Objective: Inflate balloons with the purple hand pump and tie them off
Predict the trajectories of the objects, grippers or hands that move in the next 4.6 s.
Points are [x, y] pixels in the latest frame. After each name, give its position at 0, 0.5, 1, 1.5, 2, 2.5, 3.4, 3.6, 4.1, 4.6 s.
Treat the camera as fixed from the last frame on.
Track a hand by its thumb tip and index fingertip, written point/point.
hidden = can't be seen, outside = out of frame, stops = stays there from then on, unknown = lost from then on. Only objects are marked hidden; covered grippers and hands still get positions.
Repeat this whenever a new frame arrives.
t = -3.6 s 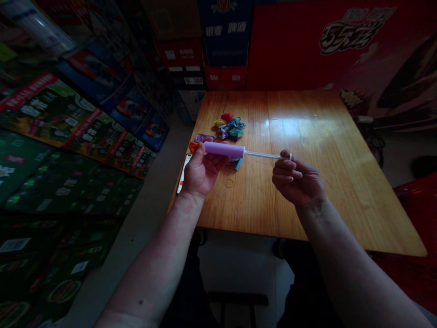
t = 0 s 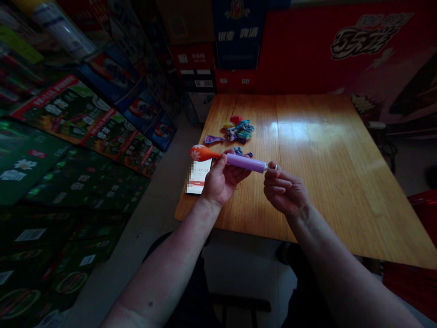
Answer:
purple hand pump: [247, 163] [249, 162] [246, 166] [246, 163] [244, 160] [247, 165] [233, 157] [248, 166] [238, 159] [236, 160]
orange balloon with white print: [201, 153] [198, 151] [200, 157] [195, 154] [196, 154] [199, 158] [183, 152] [198, 158] [187, 154] [188, 154]
left hand: [223, 151]/[233, 147] [227, 155]/[235, 151] [225, 157]/[232, 154] [220, 154]/[229, 152] [222, 153]/[228, 151] [227, 157]/[232, 154] [216, 153]/[224, 148] [227, 158]/[234, 152] [218, 154]/[226, 149] [215, 153]/[224, 149]
right hand: [275, 169]/[277, 164] [272, 168]/[273, 165] [276, 169]/[276, 166] [284, 168]/[285, 165] [286, 167]/[288, 163] [272, 169]/[274, 165] [284, 166]/[288, 162] [275, 168]/[277, 166] [283, 166]/[287, 163] [283, 165]/[288, 163]

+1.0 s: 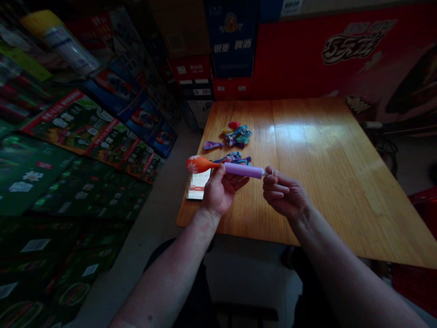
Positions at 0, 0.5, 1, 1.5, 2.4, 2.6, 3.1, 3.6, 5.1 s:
purple hand pump: [244, 170] [243, 168] [241, 165] [244, 170] [230, 162] [245, 171] [235, 165] [233, 165] [244, 171]
orange balloon with white print: [199, 164] [194, 161] [195, 161] [198, 165] [182, 159] [196, 165] [186, 162] [187, 161] [195, 164]
left hand: [223, 163]/[230, 159] [218, 161]/[226, 157] [220, 159]/[226, 157] [224, 163]/[229, 160] [214, 159]/[221, 154] [224, 163]/[231, 157] [215, 160]/[223, 155] [213, 160]/[222, 155] [221, 163]/[229, 158]
right hand: [272, 172]/[272, 170] [280, 171]/[281, 169] [281, 171]/[283, 166] [269, 173]/[270, 169] [280, 169]/[284, 165] [271, 171]/[274, 169] [279, 169]/[282, 166] [279, 169]/[283, 167] [269, 172]/[272, 171]

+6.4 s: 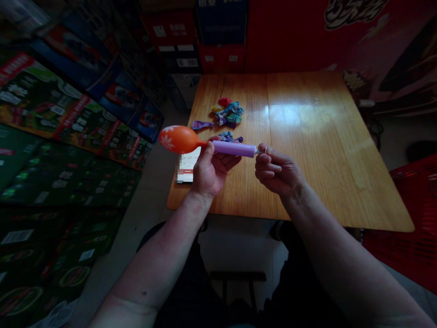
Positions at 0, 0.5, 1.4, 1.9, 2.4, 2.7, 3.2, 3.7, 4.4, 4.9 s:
purple hand pump: [234, 149] [237, 149] [222, 142] [222, 145] [233, 151] [235, 153] [233, 153] [233, 152] [233, 151] [228, 144]
orange balloon with white print: [179, 139] [181, 140] [166, 137] [165, 138] [188, 145] [179, 144] [183, 146] [183, 143] stops
left hand: [210, 141]/[220, 135] [213, 143]/[224, 137] [198, 138]/[210, 131] [200, 138]/[211, 133] [207, 140]/[219, 136] [206, 141]/[217, 136] [205, 141]/[216, 137] [203, 139]/[216, 135] [208, 140]/[220, 137] [204, 138]/[216, 133]
right hand: [261, 151]/[264, 149] [263, 151]/[264, 150] [270, 147]/[273, 147] [271, 147]/[274, 148] [262, 152]/[264, 150] [264, 150]/[266, 150] [264, 150]/[266, 150] [264, 148]/[266, 149] [263, 149]/[265, 149] [272, 147]/[274, 146]

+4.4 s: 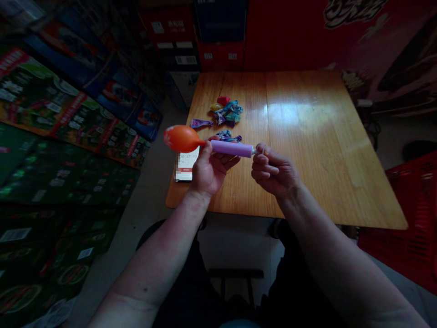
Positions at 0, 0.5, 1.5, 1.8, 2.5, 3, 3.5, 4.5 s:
purple hand pump: [231, 149] [226, 141] [227, 144] [234, 146] [237, 146] [240, 148] stops
orange balloon with white print: [182, 138] [179, 137] [182, 132] [175, 142] [180, 137] [187, 132] [191, 131] [184, 142]
left hand: [207, 137]/[219, 134] [202, 135]/[214, 130] [199, 135]/[211, 129] [211, 138]/[220, 133] [214, 140]/[223, 136] [217, 141]/[224, 139] [215, 140]/[222, 139] [217, 144]/[224, 141]
right hand: [262, 147]/[263, 147] [270, 144]/[273, 143] [270, 145]/[273, 144] [262, 149]/[264, 146] [264, 147]/[265, 146] [265, 148]/[265, 147] stops

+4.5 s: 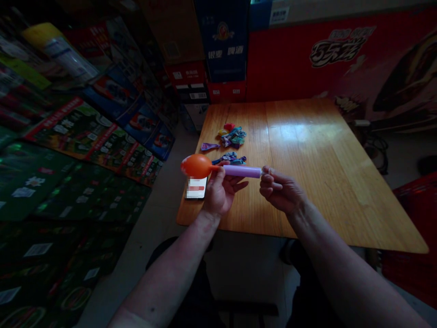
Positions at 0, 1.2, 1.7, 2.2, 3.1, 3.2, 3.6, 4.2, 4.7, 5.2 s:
purple hand pump: [242, 171] [242, 169] [236, 168] [239, 168] [239, 170] [232, 166] [243, 171] [231, 167] [241, 173] [236, 168]
orange balloon with white print: [197, 166] [199, 157] [197, 157] [187, 164] [194, 165] [184, 163] [190, 169] [179, 165] [189, 173] [187, 156]
left hand: [224, 167]/[230, 163] [222, 164]/[229, 160] [216, 163]/[223, 158] [218, 165]/[223, 160] stops
right hand: [268, 171]/[266, 170] [267, 170]/[268, 169] [272, 169]/[273, 167] [274, 169]/[276, 166] [271, 170]/[272, 168] [273, 168]/[275, 166] [271, 169]/[272, 167] [269, 170]/[271, 168] [268, 172]/[269, 171] [275, 170]/[278, 167]

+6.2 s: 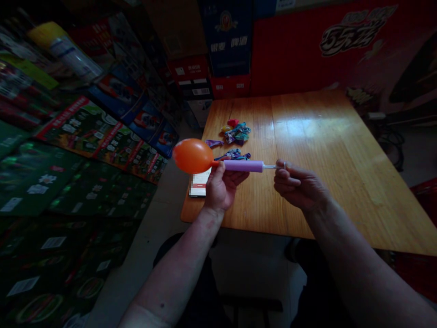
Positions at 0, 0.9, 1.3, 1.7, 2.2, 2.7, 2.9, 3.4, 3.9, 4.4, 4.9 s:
purple hand pump: [244, 166] [243, 167] [245, 166] [237, 163] [242, 164] [243, 169] [232, 161] [249, 179] [265, 200] [290, 184] [289, 196]
orange balloon with white print: [193, 156] [188, 161] [192, 157] [181, 150] [189, 157] [193, 162] [178, 163] [194, 160] [199, 190] [166, 214] [208, 220]
left hand: [223, 160]/[229, 158] [221, 159]/[228, 156] [221, 158]/[228, 155] [217, 159]/[224, 156] [220, 159]/[226, 156] [221, 161]/[228, 159] [215, 159]/[222, 157] [230, 169]/[234, 168] [246, 195]/[244, 190] [199, 201]/[208, 203] [235, 220]/[244, 221]
right hand: [279, 165]/[280, 164] [275, 165]/[278, 165] [277, 163]/[280, 163] [277, 164]/[280, 164] [275, 162]/[279, 162] [271, 165]/[273, 165] [279, 163]/[282, 163] [266, 176]/[261, 179] [274, 202]/[272, 202] [299, 191]/[294, 189] [282, 203]/[279, 203]

